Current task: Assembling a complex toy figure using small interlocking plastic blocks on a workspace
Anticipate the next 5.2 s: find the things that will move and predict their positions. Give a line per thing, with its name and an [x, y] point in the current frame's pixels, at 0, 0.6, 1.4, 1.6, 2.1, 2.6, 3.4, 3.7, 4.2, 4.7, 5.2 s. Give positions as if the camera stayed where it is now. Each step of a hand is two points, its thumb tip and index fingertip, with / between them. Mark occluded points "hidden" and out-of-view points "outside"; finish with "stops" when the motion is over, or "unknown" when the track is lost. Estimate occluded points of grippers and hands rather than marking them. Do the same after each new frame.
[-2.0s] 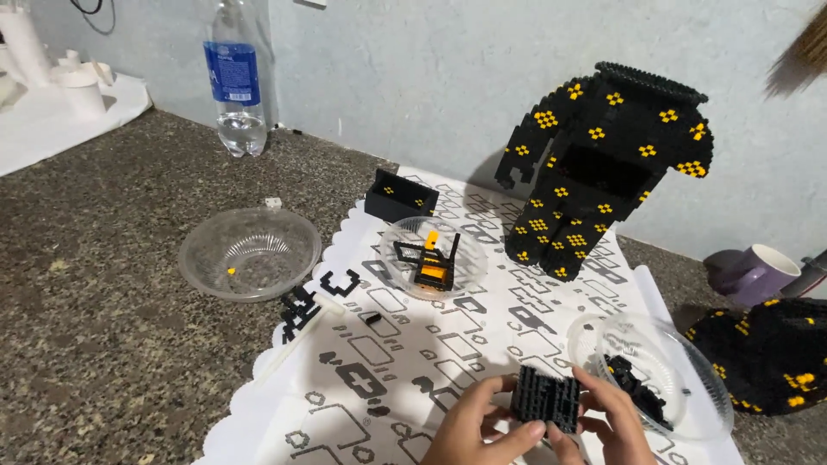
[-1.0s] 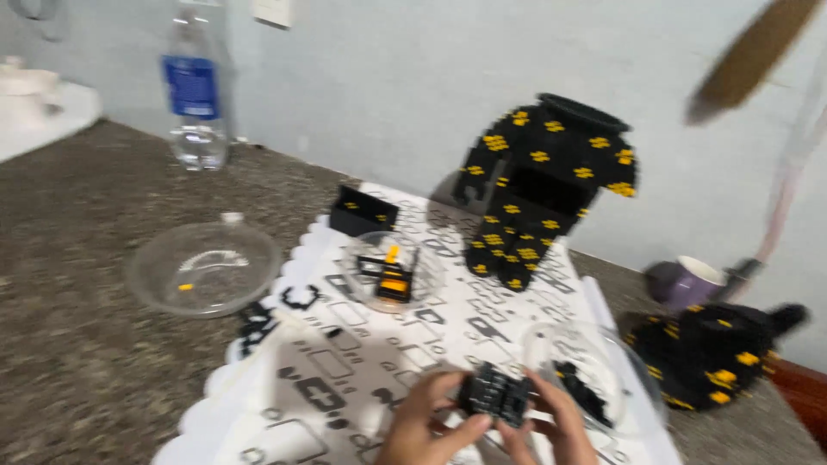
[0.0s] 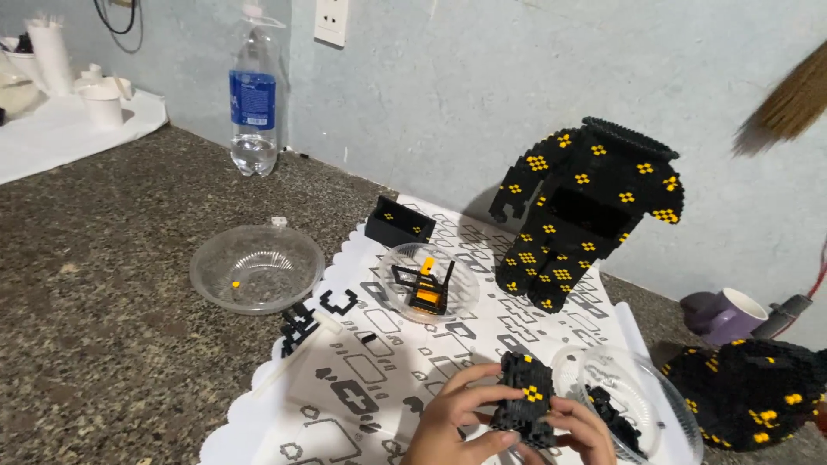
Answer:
black and yellow block arm piece: [526, 399] [534, 417] [520, 410] [483, 368] [456, 331] [397, 290] [339, 266] [360, 278] [458, 397] outside outside
clear bowl of black blocks: [625, 406] [625, 406] [625, 406] [625, 406] [610, 401] [607, 410] [621, 408] [623, 408] [641, 414] [652, 422] [652, 422]
left hand: [512, 432]/[522, 393] [524, 459]/[529, 416] [520, 389]/[512, 362] [481, 349]/[473, 321] [447, 318]/[438, 291] [382, 264]/[377, 253] [324, 238]/[322, 233] [345, 246]/[356, 239] [469, 352]/[479, 371] [499, 434]/[505, 441] [505, 436]/[501, 451]
right hand: [520, 443]/[542, 414] [544, 464]/[553, 397] outside/[551, 379] [600, 432]/[594, 396] [623, 431]/[610, 414] [622, 414]/[614, 401] [602, 431]/[603, 407] [608, 442]/[603, 417] [611, 406]/[614, 384] [524, 398]/[514, 388] [506, 356]/[510, 337]

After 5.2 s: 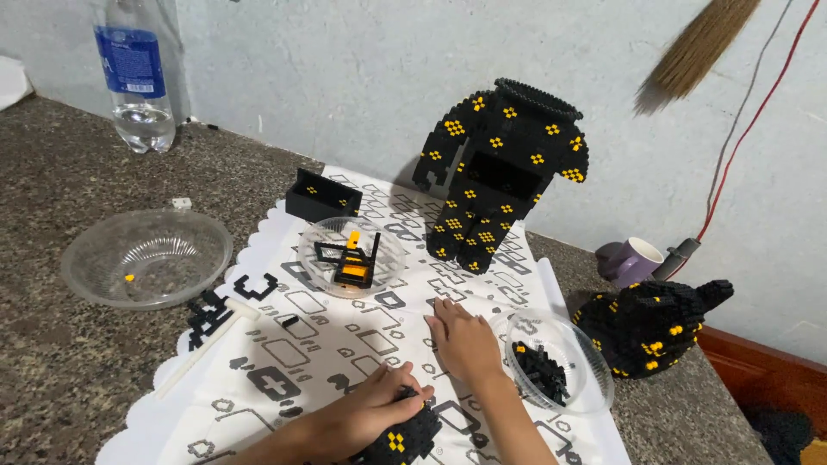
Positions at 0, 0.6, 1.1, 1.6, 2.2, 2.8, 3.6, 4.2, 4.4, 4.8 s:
black and yellow block arm piece: [401, 437] [409, 433] [408, 425] [409, 423] [384, 390] [368, 360] [367, 341] [380, 343] [398, 373] [412, 396]
clear bowl of black blocks: [550, 362] [550, 362] [550, 362] [552, 361] [446, 336] [452, 341] [414, 334] stops
left hand: [420, 395]/[420, 408] [419, 395]/[415, 405] [414, 394]/[415, 389] [413, 394]/[413, 385] [379, 348]/[385, 335] [357, 327]/[353, 310] [356, 312]/[352, 290] [371, 332]/[363, 288] [394, 368]/[387, 317] [399, 373]/[401, 337]
right hand: [431, 320]/[436, 301] [430, 329]/[441, 302] [434, 334]/[467, 312] [514, 385]/[528, 368] [432, 393]/[428, 373] [437, 394]/[452, 350] [430, 396]/[511, 338] [422, 408]/[462, 341] [409, 425]/[429, 381] [418, 450]/[442, 367]

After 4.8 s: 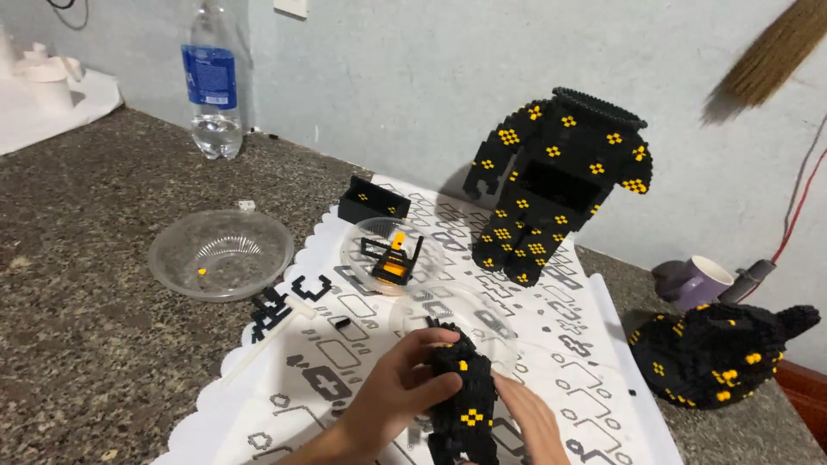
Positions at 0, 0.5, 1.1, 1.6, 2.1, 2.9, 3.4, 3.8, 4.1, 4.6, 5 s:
black and yellow block arm piece: [465, 403] [462, 406] [470, 402] [478, 403] [481, 410] [481, 385] [387, 273] [391, 277] [395, 280] [390, 274] [391, 274]
large black and yellow block figure body: [558, 186] [558, 186] [558, 186] [558, 186] [558, 186] [558, 186] [558, 186] [558, 181] [556, 183] [558, 185] [603, 204]
left hand: [455, 378]/[455, 343] [456, 374]/[462, 344] [461, 381]/[464, 320] [478, 430]/[485, 367] [471, 425]/[489, 412] [466, 405]/[470, 333] [375, 276]/[362, 243] [378, 282]/[369, 256] [383, 289]/[370, 255] [378, 283]/[366, 251] [380, 279]/[374, 247]
right hand: [471, 459]/[494, 376] [461, 455]/[497, 375] [462, 440]/[501, 375] [471, 443]/[510, 378] outside/[513, 360] [489, 412]/[505, 349] [536, 261]/[576, 261] [568, 212]/[592, 210] [558, 197]/[573, 188] [574, 194]/[574, 195] [615, 215]/[615, 208]

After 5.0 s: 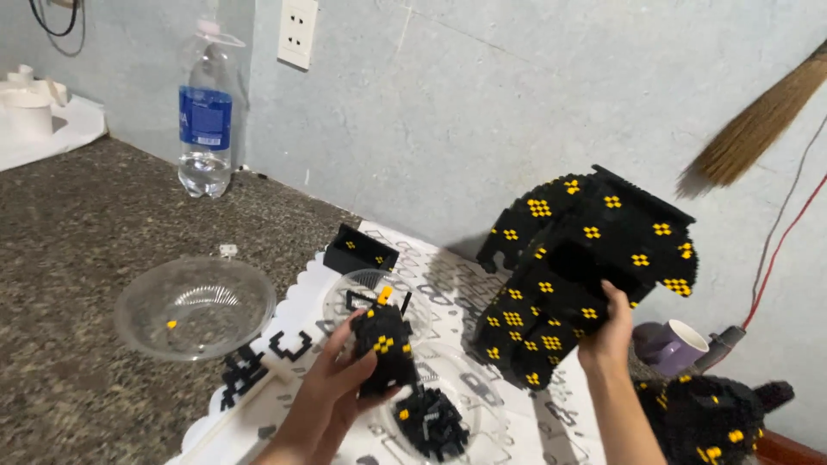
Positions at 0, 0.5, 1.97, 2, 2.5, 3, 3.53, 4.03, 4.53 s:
black and yellow block arm piece: [384, 347] [391, 360] [299, 446] [301, 448] [299, 440] stops
large black and yellow block figure body: [592, 275] [645, 374] [764, 453] [765, 455] [728, 409] [684, 385] stops
clear bowl with black and orange parts: [375, 304] [375, 304] [375, 304] [375, 304] [375, 304] [375, 304] [377, 313] [308, 279] [300, 275]
clear bowl with one yellow block: [195, 307] [195, 307] [195, 307] [195, 307] [195, 307] [195, 307] [195, 307] [164, 288] [166, 272]
left hand: [372, 352]/[365, 310] [383, 375]/[368, 318] outside/[300, 389] outside/[304, 414] unknown
right hand: [603, 285]/[602, 278] [670, 379]/[657, 357] outside/[789, 447] outside/[789, 450] [754, 425]/[748, 406] [706, 402]/[707, 396] [705, 406]/[713, 389] [705, 412]/[711, 397] [712, 413]/[713, 396]

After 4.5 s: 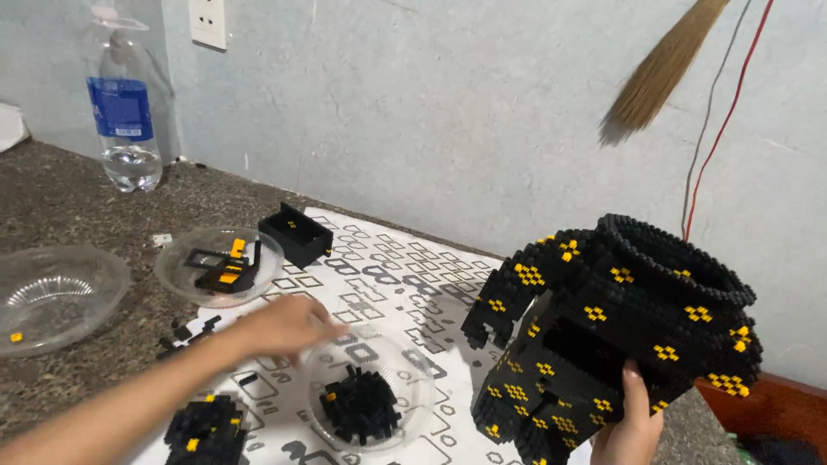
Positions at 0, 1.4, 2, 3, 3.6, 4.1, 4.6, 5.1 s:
black and yellow block arm piece: [207, 431] [207, 431] [207, 431] [365, 424] [385, 408] stops
clear bowl of black blocks: [367, 391] hidden [92, 353] [74, 360] stops
right hand: [631, 369]/[639, 351] [640, 372]/[644, 359] [643, 393]/[699, 394] outside/[384, 384] [397, 417]/[390, 380] [399, 411]/[392, 377] [399, 409]/[388, 382] [400, 407]/[384, 382]

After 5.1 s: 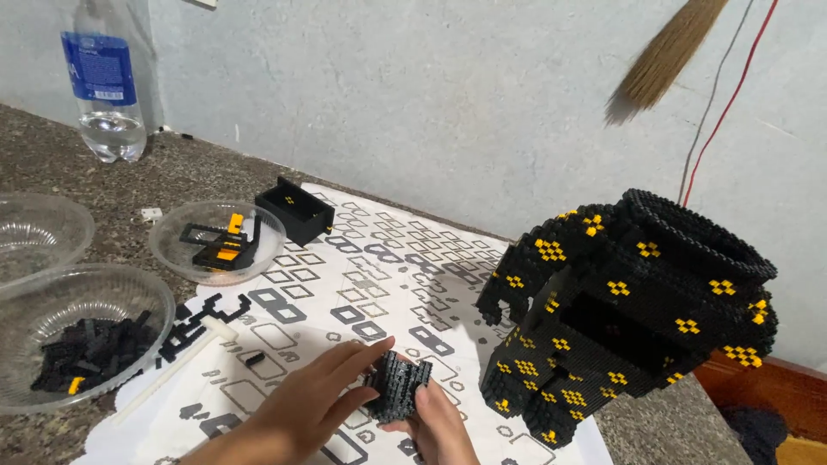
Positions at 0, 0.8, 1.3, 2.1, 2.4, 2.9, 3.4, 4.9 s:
black and yellow block arm piece: [398, 386] [399, 388] [402, 392] [389, 391] [387, 392] [389, 390] [397, 384] [424, 378]
small black brick: [255, 359] [255, 359] [255, 359] [256, 357] [314, 335] [333, 341] [335, 352] [311, 328]
left hand: [370, 388]/[389, 338] [373, 395]/[387, 342] [370, 398]/[388, 346] [246, 370]/[262, 357] [291, 346]/[326, 329] [333, 354]/[341, 338] [333, 362]/[346, 350] [312, 337]/[319, 327]
right hand: [418, 383]/[397, 359] [421, 387]/[399, 362] [421, 387]/[403, 365] [406, 392]/[390, 365] [406, 396]/[391, 366] [410, 389]/[393, 365] [423, 382]/[398, 366] [444, 368]/[432, 360]

